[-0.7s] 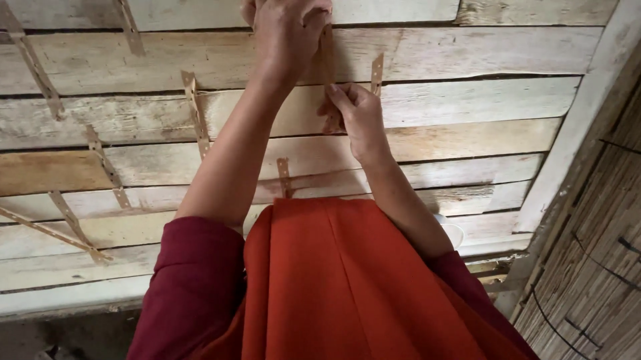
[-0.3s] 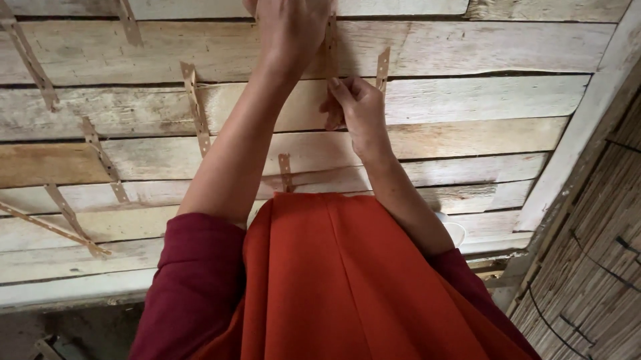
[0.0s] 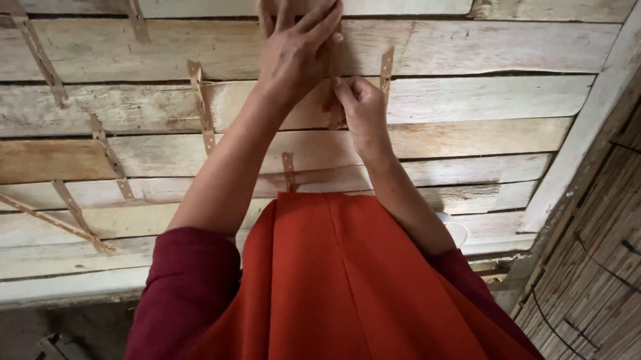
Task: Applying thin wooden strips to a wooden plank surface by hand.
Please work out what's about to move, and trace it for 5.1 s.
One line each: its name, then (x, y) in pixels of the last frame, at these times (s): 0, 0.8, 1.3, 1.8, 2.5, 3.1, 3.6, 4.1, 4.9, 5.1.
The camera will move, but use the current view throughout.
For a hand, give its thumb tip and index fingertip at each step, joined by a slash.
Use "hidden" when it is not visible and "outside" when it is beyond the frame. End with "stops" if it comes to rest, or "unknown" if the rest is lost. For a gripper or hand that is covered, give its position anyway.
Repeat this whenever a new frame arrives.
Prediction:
thin brown perforated strip: (334, 52) (334, 47) (335, 49) (334, 48) (339, 42) (337, 50) (327, 94) hidden hidden hidden
short scrap of brown strip: hidden hidden hidden hidden outside (377, 23) (357, 151) (334, 224) (405, 285) (423, 254)
left hand: (338, 32)/(340, 4) (338, 64)/(340, 3) (345, 79)/(342, 1) (348, 88)/outside (351, 86)/outside (345, 95)/outside (350, 169)/(336, 117) (334, 233)/(315, 197) (373, 263)/(366, 234) (364, 245)/(367, 235)
right hand: (335, 77)/(332, 94) (329, 85)/(330, 101) (331, 88)/(332, 98) (326, 97)/(322, 98) (338, 2)/outside (337, 36)/(374, 24) (359, 182)/(355, 155) (364, 224)/(355, 211) (401, 281)/(404, 284) (423, 251)/(423, 252)

